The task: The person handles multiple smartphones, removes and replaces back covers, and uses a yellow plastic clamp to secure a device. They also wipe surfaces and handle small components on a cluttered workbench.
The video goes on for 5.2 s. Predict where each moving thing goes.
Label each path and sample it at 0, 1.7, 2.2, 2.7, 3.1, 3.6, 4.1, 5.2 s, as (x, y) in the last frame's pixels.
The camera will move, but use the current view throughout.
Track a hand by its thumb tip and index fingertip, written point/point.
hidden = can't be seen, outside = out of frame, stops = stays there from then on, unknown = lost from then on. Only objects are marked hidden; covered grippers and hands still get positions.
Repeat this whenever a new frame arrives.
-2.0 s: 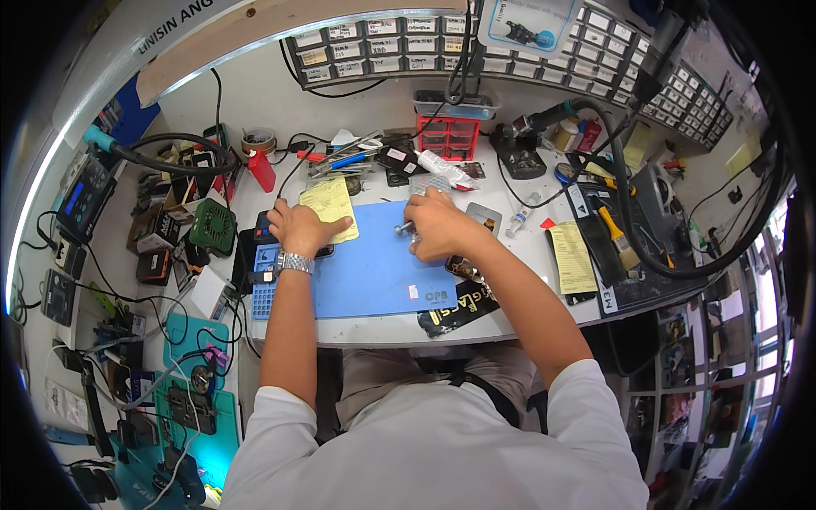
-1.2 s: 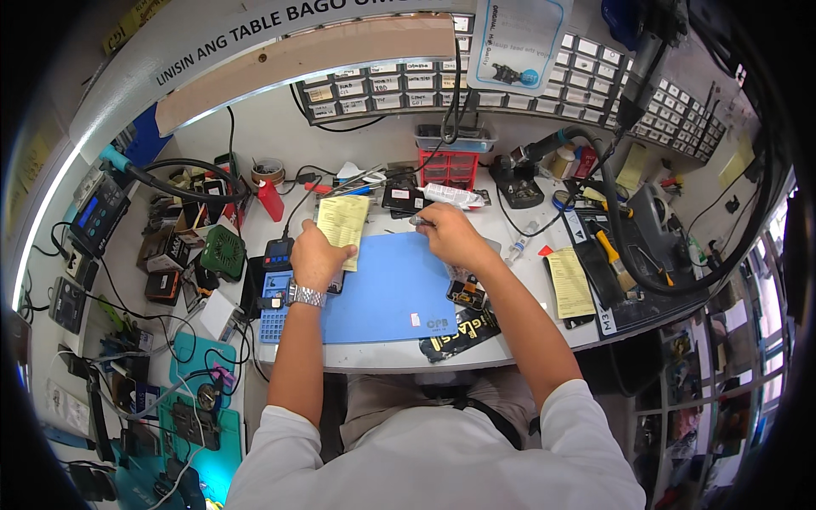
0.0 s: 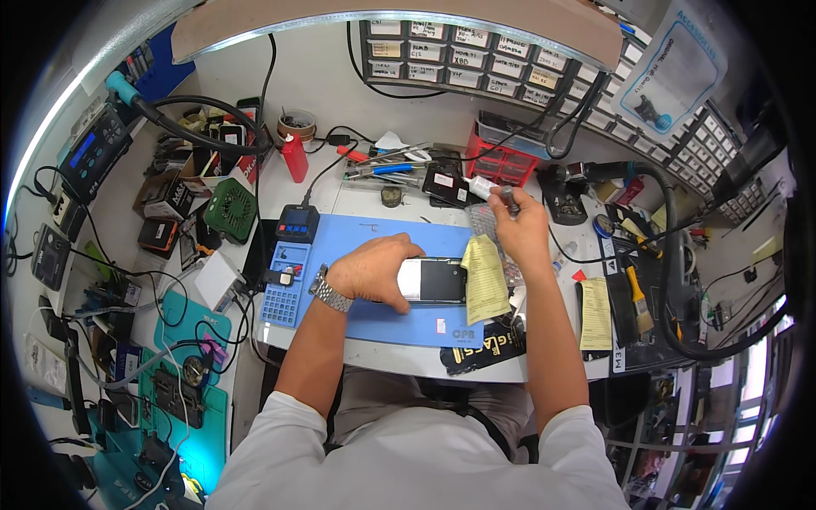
white smartphone: (427, 279) (399, 279) stops
yellow paper repair slip: (486, 278) (489, 315) stops
gray precision screwdriver: (505, 199) (539, 221) (447, 280) (476, 274) (431, 268) (434, 271) hidden hidden
black smartphone: (446, 189) (451, 193) (412, 284) (392, 319) (397, 327) (392, 336) (389, 329) (373, 318)
black phone back cover: (446, 185) (506, 234) (514, 235) (514, 235) (514, 235) (514, 235) (493, 242) (498, 205)
black phone inner cover plate: hidden hidden (410, 259) (414, 262) (397, 287) (388, 297) (378, 291) (361, 280)
left hand: (403, 309)/(420, 262) (446, 202)/(444, 200) (408, 309)/(398, 279) (395, 346)/(390, 301) (387, 321)/(397, 303) (368, 302)/(392, 306) (368, 301)/(385, 298) (355, 291)/(377, 286)
right hand: (485, 199)/(490, 193) (533, 227)/(534, 237) (458, 274)/(440, 256) (436, 274)/(433, 262) (416, 279)/(422, 268) (422, 282)/(433, 269) (500, 235)/(531, 235) (509, 217)/(522, 194)

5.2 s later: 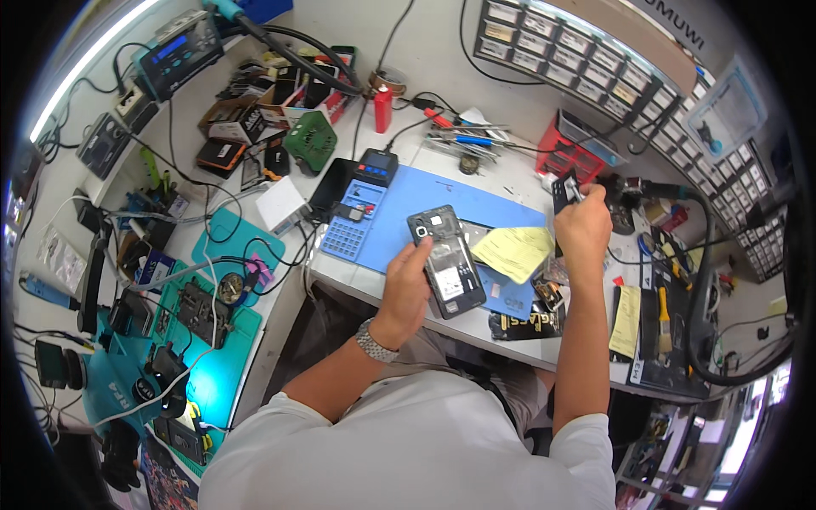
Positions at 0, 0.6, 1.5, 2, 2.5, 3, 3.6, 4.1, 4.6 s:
gray precision screwdriver: hidden (492, 239) (508, 228) (534, 227) (546, 242) (532, 245) (538, 248) (510, 237) hidden
black smartphone: (446, 261) (456, 259) (457, 261) (475, 251) (479, 291) (470, 267) (299, 156) (259, 147) (380, 244)
black phone back cover: (566, 194) (458, 254) (472, 258) (478, 251) hidden hidden hidden hidden hidden
left hand: (428, 237)/(448, 238) (431, 236)/(455, 234) (453, 258)/(442, 227) (489, 288)/(460, 226) (474, 268)/(498, 281) (466, 268)/(465, 249) (295, 156)/(294, 149) (244, 147)/(245, 139) (363, 238)/(373, 225)
right hand: (574, 207)/(587, 189) (481, 257)/(484, 236) (493, 227)/(492, 228) (511, 224)/(509, 226) (510, 240)/(518, 244) (495, 243)/(506, 235) (516, 243)/(525, 237) (513, 262)/(510, 238) (483, 246)/(483, 229)

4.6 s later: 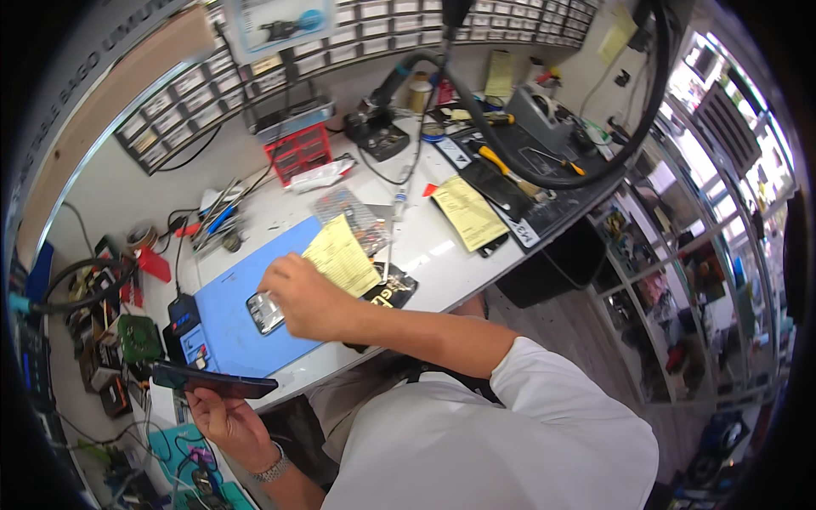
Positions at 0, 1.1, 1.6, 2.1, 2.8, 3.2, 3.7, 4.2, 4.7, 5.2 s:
black smartphone: (214, 381) (318, 346) (333, 341) (349, 335) (405, 304) (411, 318) (430, 322) (346, 319) (316, 303) (308, 319)
left hand: (199, 392)/(200, 374) (308, 344)/(312, 341) (340, 322)/(332, 309) (331, 322)/(326, 310) (421, 305)/(397, 284) (419, 315)/(391, 298) (432, 330)/(403, 284) (324, 292)/(317, 278) (273, 322)/(277, 316) (338, 345)/(311, 302)
right hand: (280, 301)/(268, 290) (591, 136)/(586, 137) (544, 117)/(545, 120) (561, 135)/(560, 137) (448, 298)/(452, 296) (426, 312)/(430, 308) (443, 283)/(465, 269) (566, 115)/(562, 119) (579, 123)/(578, 127) (566, 155)/(565, 160)

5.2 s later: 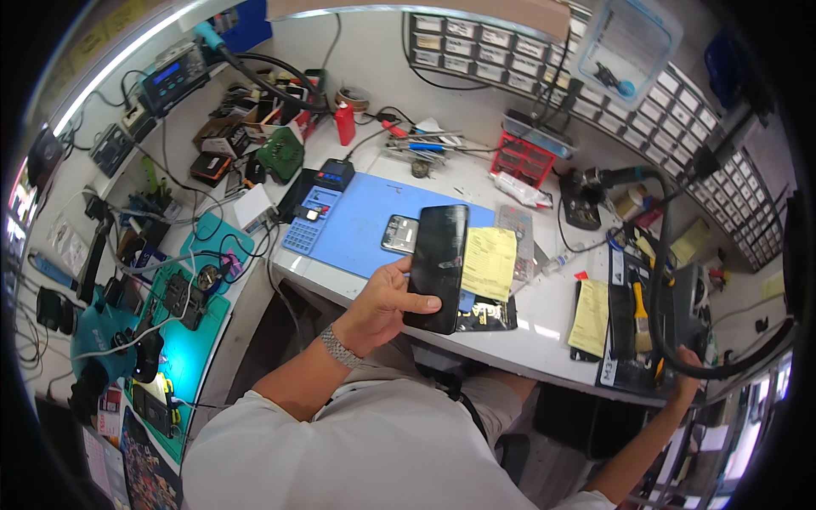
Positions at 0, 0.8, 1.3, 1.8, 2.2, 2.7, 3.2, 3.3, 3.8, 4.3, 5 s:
white smartphone: (404, 236) (404, 236) (404, 236) (404, 236) (404, 236) (404, 236) (404, 236) (404, 236) (440, 246) (437, 208) (419, 192)
yellow paper repair slip: (488, 263) (488, 263) (488, 263) (488, 263) (488, 263) (488, 263) (488, 263) (488, 263) (500, 259) (522, 186) (473, 165)
gray precision screwdriver: (457, 229) (457, 229) (457, 229) (457, 229) (457, 229) (457, 229) (459, 220) (472, 216) (526, 198) hidden hidden
black smartphone: (436, 268) (447, 314) (440, 319) (238, 118) hidden hidden hidden hidden hidden hidden hidden
left hand: (438, 304)/(448, 260) (462, 342)/(462, 303) (439, 340)/(462, 287) (232, 121)/(234, 116) (248, 85)/(252, 79) (244, 89)/(252, 91) (216, 93)/(219, 96) (272, 100)/(271, 95) (433, 272)/(447, 221) (445, 222)/(449, 185) (403, 155)/(447, 169)
right hand: (681, 347)/(677, 350) (470, 341)/(477, 343) (433, 310)/(462, 286) (461, 309)/(481, 315) (485, 367)/(499, 379) (497, 365)/(509, 377) (444, 231)/(467, 222) (446, 227)/(467, 214) (523, 205)/(524, 191) (485, 189)/(499, 176) (479, 192)/(490, 168)

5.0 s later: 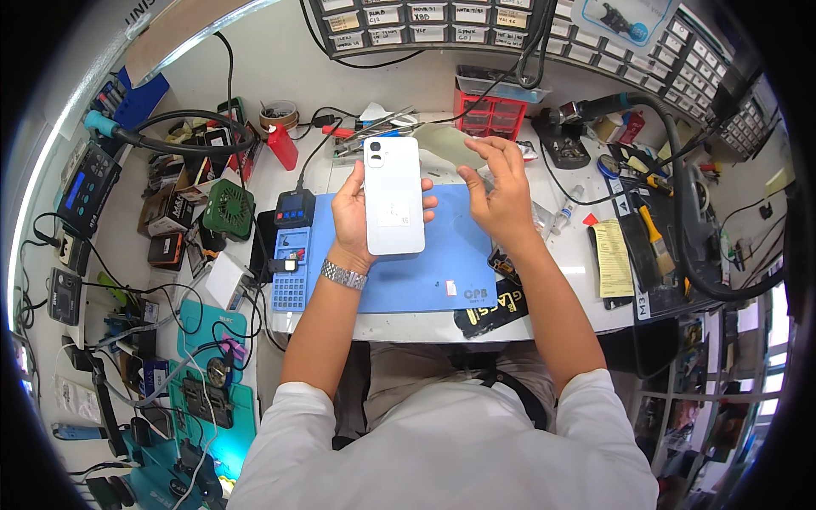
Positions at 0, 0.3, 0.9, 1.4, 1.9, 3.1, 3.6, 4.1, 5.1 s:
white smartphone: (394, 196) (412, 219) (359, 186) (341, 189) (344, 190) (346, 180) (339, 185) (395, 189) (393, 190)
yellow paper repair slip: (447, 149) (449, 168) (476, 171) (534, 158) (507, 122) (485, 139) stops
metal pry tool: hidden hidden hidden hidden hidden hidden (471, 169) (490, 173) (486, 181)
white phone back cover: (394, 196) (412, 219) (358, 186) (341, 189) (343, 191) (342, 181) (336, 186) (395, 189) (393, 190)
left hand: (360, 162)/(415, 159) (395, 174)/(442, 194) (318, 165)/(364, 146) (295, 180)/(331, 157) (298, 185)/(333, 167) (324, 158)/(344, 161) (317, 161)/(354, 162) (401, 179)/(399, 166) (402, 183)/(397, 169)
right hand: (461, 174)/(465, 143) (465, 184)/(454, 170) (487, 167)/(485, 161) (571, 145)/(570, 133) (500, 152)/(499, 141) (424, 135)/(418, 125) (442, 190)/(444, 183) (457, 171)/(460, 163) (450, 176)/(454, 169)

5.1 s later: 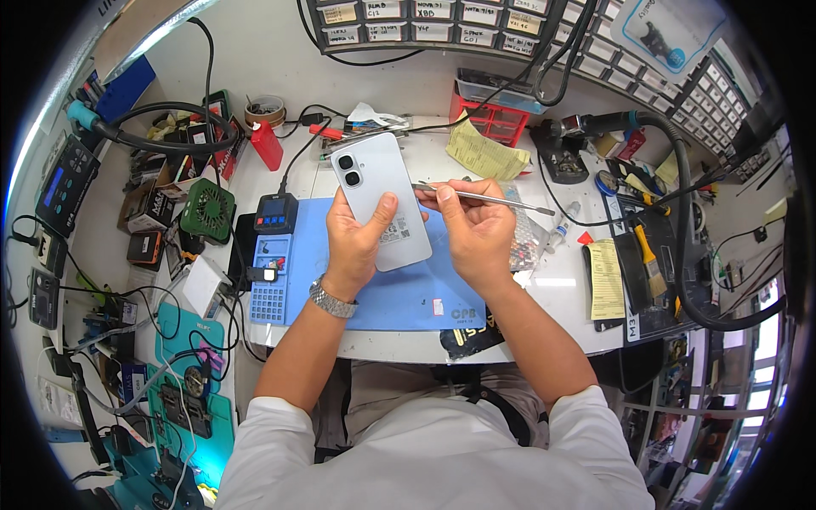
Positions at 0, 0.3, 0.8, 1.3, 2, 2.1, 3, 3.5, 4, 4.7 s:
white smartphone: (381, 201) (379, 204) (369, 202) (354, 199) (385, 223) (385, 218) (353, 200) (353, 196) (355, 190) (396, 212)
metal pry tool: (483, 198) (470, 198) (439, 204) (419, 236) hidden hidden hidden hidden hidden hidden
white phone back cover: (381, 201) (379, 204) (368, 202) (354, 199) (398, 185) (410, 176) (515, 154) (409, 257) (398, 277) (398, 277)
left hand: (392, 194)/(386, 178) (381, 188)/(380, 178) (347, 173)/(377, 164) (300, 178)/(359, 156) (342, 174)/(401, 181) (343, 175)/(402, 182) (302, 167)/(375, 165) (302, 165)/(368, 152) (331, 173)/(362, 177) (365, 182)/(368, 158)
right hand: (444, 190)/(449, 182) (431, 207)/(436, 201) (416, 223)/(424, 182) (405, 246)/(408, 227) (458, 201)/(459, 195) (475, 195)/(475, 190) (566, 152)/(564, 153) (429, 202)/(426, 195) (387, 226)/(390, 196) (398, 232)/(399, 196)

